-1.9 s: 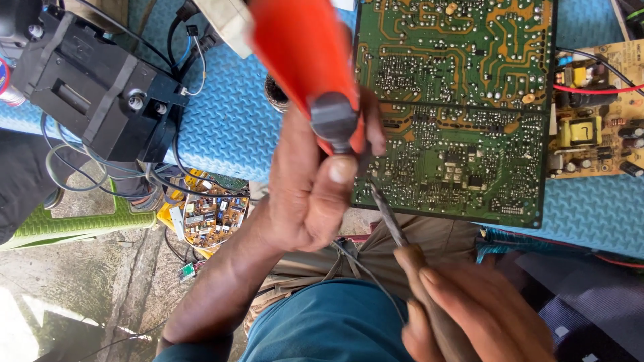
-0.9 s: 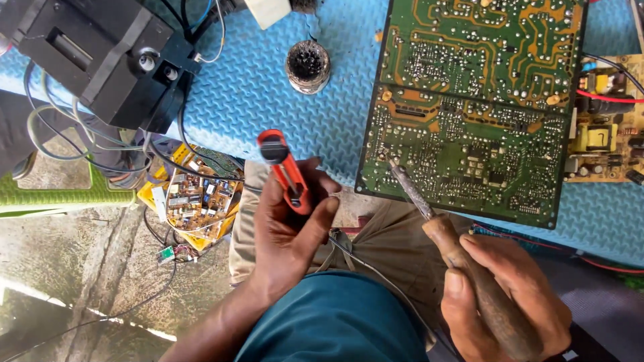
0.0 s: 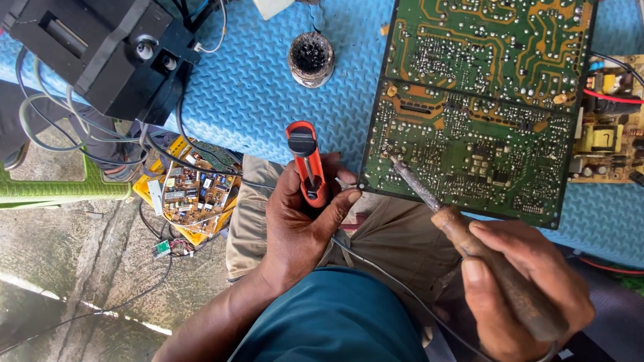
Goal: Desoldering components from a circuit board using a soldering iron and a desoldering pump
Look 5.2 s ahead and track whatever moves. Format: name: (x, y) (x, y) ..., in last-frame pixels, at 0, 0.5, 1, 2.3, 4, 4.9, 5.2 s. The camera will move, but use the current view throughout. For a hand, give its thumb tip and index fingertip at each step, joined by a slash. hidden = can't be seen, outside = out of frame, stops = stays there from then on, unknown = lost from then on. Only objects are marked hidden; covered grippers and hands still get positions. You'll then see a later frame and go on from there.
red desoldering pump: (309, 171) (307, 171) (295, 175) (289, 133) (274, 174) (312, 171) (313, 169)
wooden-handled soldering iron: (473, 246) (471, 248) (475, 247) (478, 250) (523, 282) (445, 261) (443, 260)
left hand: (356, 193)/(337, 163) (356, 193)/(336, 164) (324, 199)/(329, 174) (347, 177)/(283, 42) unknown
right hand: (476, 265)/(485, 234) (468, 267)/(473, 234) (473, 265)/(477, 231) (469, 268)/(476, 237) (533, 315)/(548, 287) (443, 282)/(459, 254) (439, 281)/(457, 254)

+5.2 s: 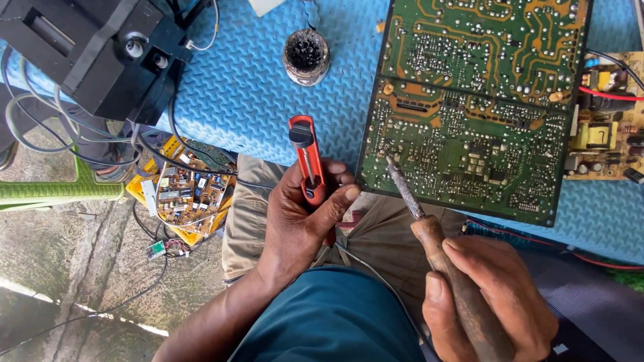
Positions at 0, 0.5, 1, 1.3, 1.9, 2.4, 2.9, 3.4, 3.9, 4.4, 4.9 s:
red desoldering pump: (310, 167) (309, 168) (307, 167) (307, 165) (306, 168) (306, 168) (306, 170) (307, 171) (308, 171) (308, 174) (275, 185)
wooden-handled soldering iron: (442, 257) (441, 256) (436, 256) (434, 256) (437, 258) (434, 255) (433, 255) (430, 255) (442, 259) (428, 249) (424, 238)
left hand: (354, 193)/(342, 169) (353, 193)/(341, 171) (355, 191)/(341, 175) (355, 192)/(340, 175) (354, 189)/(343, 181) (356, 190)/(345, 184) (354, 192)/(344, 183) (356, 191)/(344, 184) (356, 192)/(342, 182) (354, 192)/(340, 183) (308, 196)/(306, 185)
right hand: (439, 278)/(456, 251) (441, 275)/(459, 249) (436, 281)/(458, 243) (433, 278)/(453, 247) (438, 280)/(456, 256) (428, 275)/(439, 252) (430, 284)/(440, 247) (423, 279)/(440, 244) (434, 278)/(450, 247) (423, 280)/(436, 242) (427, 270)/(444, 241)

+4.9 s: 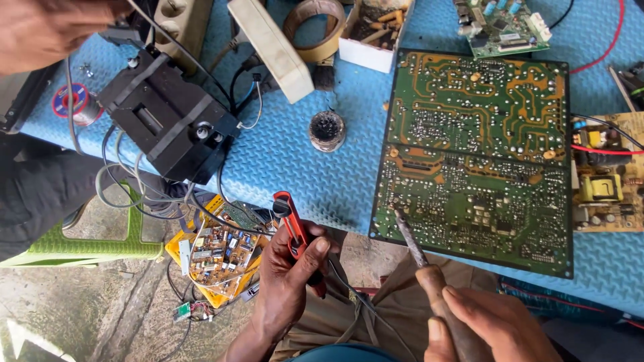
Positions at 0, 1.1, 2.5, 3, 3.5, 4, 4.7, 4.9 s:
red desoldering pump: (295, 233) (276, 257) (282, 260) (291, 271) (269, 236) (364, 173) (357, 176) (336, 179)
wooden-handled soldering iron: (436, 288) (446, 294) (461, 292) stops
left hand: (323, 243)/(322, 234) (297, 270)/(308, 265) (268, 275)/(297, 290) (284, 277)/(315, 295) (308, 252)/(297, 205) (389, 218)/(369, 124) (374, 220)/(357, 103) (365, 224)/(336, 99)
right hand: (443, 323)/(455, 290) (452, 325)/(466, 280) (465, 314)/(466, 275) (462, 314)/(457, 272) (461, 319)/(465, 281) (459, 324)/(461, 280) (456, 312)/(426, 288) (455, 311)/(429, 284)

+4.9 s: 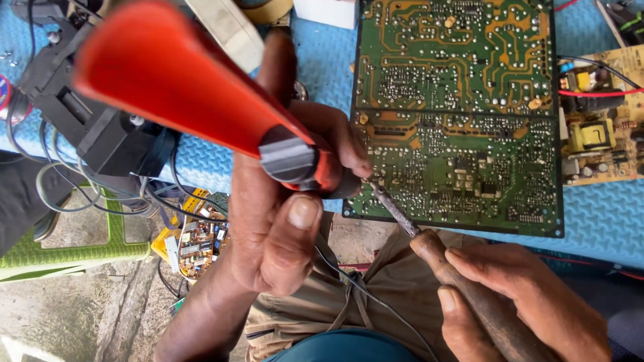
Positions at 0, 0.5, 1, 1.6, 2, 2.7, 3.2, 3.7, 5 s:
red desoldering pump: (280, 149) (294, 130) (308, 128) (190, 152) (198, 205) (206, 221) (220, 235) (302, 203) (315, 203)
wooden-handled soldering iron: (446, 268) (445, 270) (445, 271) (581, 315) (489, 260) (328, 116) (373, 136) (493, 263) (481, 255)
left hand: (314, 201)/(273, 49) (330, 182)/(289, 38) (343, 179)/(336, 91) (310, 280)/(319, 172) (224, 233)/(223, 178) (228, 242)/(234, 200) (246, 246)/(246, 210) (342, 221)/(331, 197) (351, 215)/(342, 191)
right hand: (443, 285)/(415, 259) (444, 288)/(416, 256) (442, 288)/(416, 265) (516, 352)/(539, 294) (504, 295)/(510, 255) (302, 115)/(304, 108) (350, 152)/(359, 114) (505, 276)/(503, 239) (487, 267)/(495, 230)

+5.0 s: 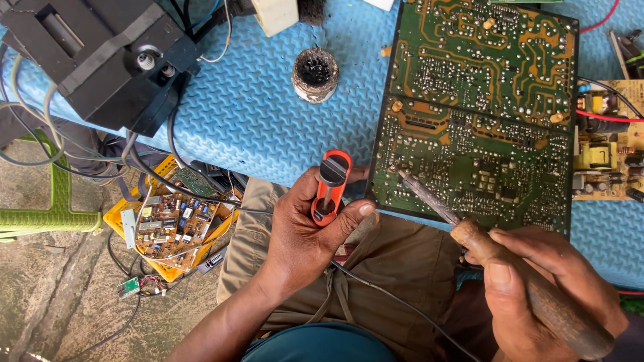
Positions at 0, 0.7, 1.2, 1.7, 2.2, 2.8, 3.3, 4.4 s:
red desoldering pump: (330, 189) (330, 189) (292, 185) (262, 232) (275, 226) (353, 124) (343, 108) (357, 122)
wooden-handled soldering iron: (495, 257) (490, 259) (485, 262) (481, 263) (484, 270) stops
left hand: (369, 206)/(360, 179) (368, 206)/(350, 195) (307, 218)/(325, 204) (264, 240)/(297, 251) (334, 264)/(283, 163) (431, 172)/(342, 1) (415, 158)/outside (433, 167)/outside
right hand: (503, 269)/(509, 234) (496, 279)/(499, 236) (489, 278)/(497, 230) (481, 275)/(486, 241) (478, 283)/(480, 244) (477, 288)/(487, 240) (475, 277)/(486, 241) (476, 286)/(487, 240)

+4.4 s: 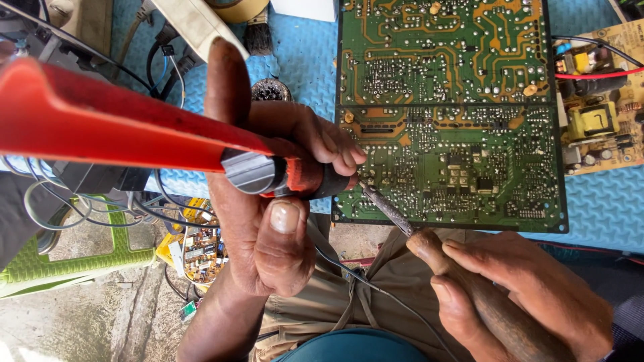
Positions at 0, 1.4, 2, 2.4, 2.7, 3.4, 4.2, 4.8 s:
red desoldering pump: (240, 161) (171, 246) (188, 248) (189, 258) (189, 267) (204, 265) (168, 212) (287, 147)
wooden-handled soldering iron: (448, 267) (446, 270) (443, 267) (446, 262) (457, 260) (451, 262) (463, 272) (455, 279)
left hand: (284, 199)/(225, 46) (95, 294)/(221, 274) (121, 296)/(239, 274) (126, 301)/(249, 273) (127, 301)/(248, 274) (145, 298)/(263, 275) (187, 233)/(222, 245) (318, 223)/(315, 158)
right hand: (444, 287)/(446, 237) (443, 280)/(447, 247) (440, 279)/(449, 245) (447, 274)/(446, 241) (460, 270)/(464, 238) (455, 274)/(456, 238) (437, 273)/(447, 262) (430, 286)/(442, 262)

